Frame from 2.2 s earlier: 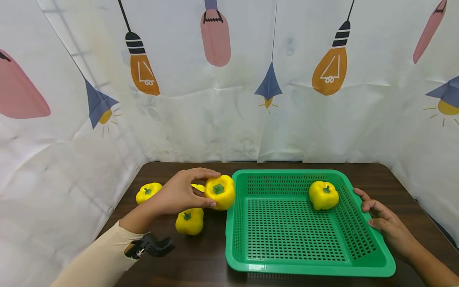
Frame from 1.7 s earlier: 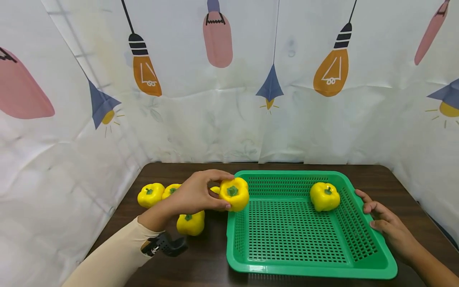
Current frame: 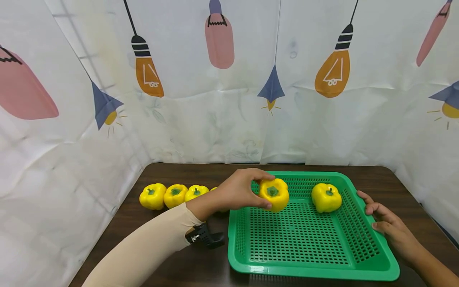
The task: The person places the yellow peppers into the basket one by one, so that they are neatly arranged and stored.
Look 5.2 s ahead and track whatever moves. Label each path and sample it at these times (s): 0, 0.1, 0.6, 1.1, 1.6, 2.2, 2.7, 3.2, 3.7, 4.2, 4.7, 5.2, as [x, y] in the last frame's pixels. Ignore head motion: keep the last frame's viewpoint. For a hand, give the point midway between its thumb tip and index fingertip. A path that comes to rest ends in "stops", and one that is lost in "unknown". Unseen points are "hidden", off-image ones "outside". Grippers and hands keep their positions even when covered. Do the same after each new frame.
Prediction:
yellow bell pepper: [274, 195] [276, 194] [286, 196] [295, 198] [305, 205] [314, 209] [319, 212] [321, 214] [328, 217] [331, 218] [334, 219] [338, 221]
left hand: [267, 194] [269, 194] [279, 196] [289, 199] [300, 206] [310, 211] [316, 213] [318, 215] [324, 220] [327, 219] [332, 222] [336, 224]

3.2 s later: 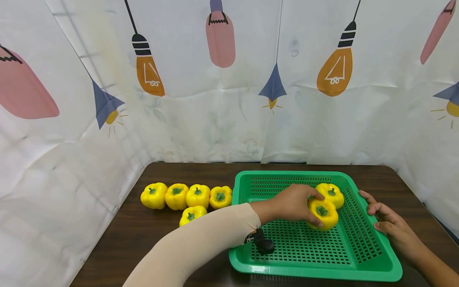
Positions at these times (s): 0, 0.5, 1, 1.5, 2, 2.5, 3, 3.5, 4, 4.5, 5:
yellow bell pepper: [323, 214] [330, 217] [332, 217] [336, 219] [340, 221] [341, 224] [339, 224] stops
left hand: [319, 215] [326, 220] [329, 219] [334, 222] [337, 224] [338, 227] [334, 229] [332, 226] [323, 211] [294, 190] [259, 187]

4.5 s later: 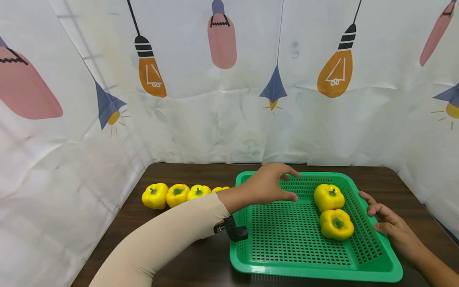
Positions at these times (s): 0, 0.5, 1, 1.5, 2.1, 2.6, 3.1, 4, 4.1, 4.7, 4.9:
yellow bell pepper: [197, 219] [197, 219] [197, 219] [197, 219] [197, 219] [197, 219] [196, 218] [197, 220] [198, 219] [210, 209] [215, 208]
left hand: [294, 191] [260, 187] [231, 190] [208, 198] [191, 209] [186, 219] [185, 223] [184, 224] [185, 223] [195, 213] [200, 211]

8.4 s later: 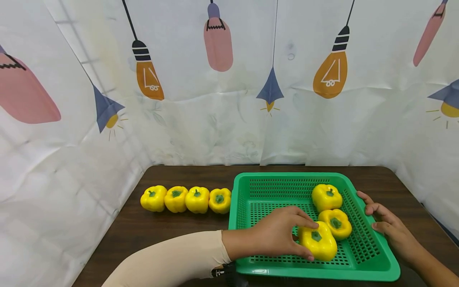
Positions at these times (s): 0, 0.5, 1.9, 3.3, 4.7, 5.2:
yellow bell pepper: [318, 241] [329, 244] [344, 250] stops
left hand: [312, 246] [325, 250] [340, 255] [340, 254] [276, 219] [237, 205]

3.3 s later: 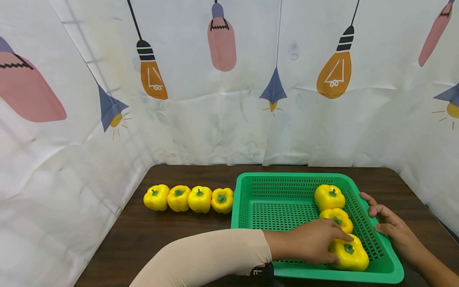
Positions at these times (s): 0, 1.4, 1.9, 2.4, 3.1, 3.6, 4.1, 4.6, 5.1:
left hand: [343, 255] [279, 219] [240, 205] [217, 198] [178, 189] [157, 183] [143, 184] [140, 186] [143, 192]

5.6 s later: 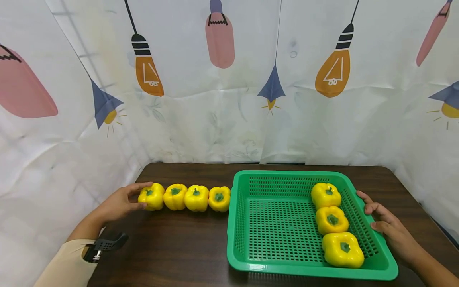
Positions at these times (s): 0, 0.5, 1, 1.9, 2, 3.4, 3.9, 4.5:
yellow bell pepper: [151, 197] [149, 195] [150, 185] [172, 178] [174, 178] [203, 181] [215, 182] [243, 182]
left hand: [141, 196] [137, 192] [137, 183] [158, 176] [160, 177] [195, 181] [207, 183] [230, 182]

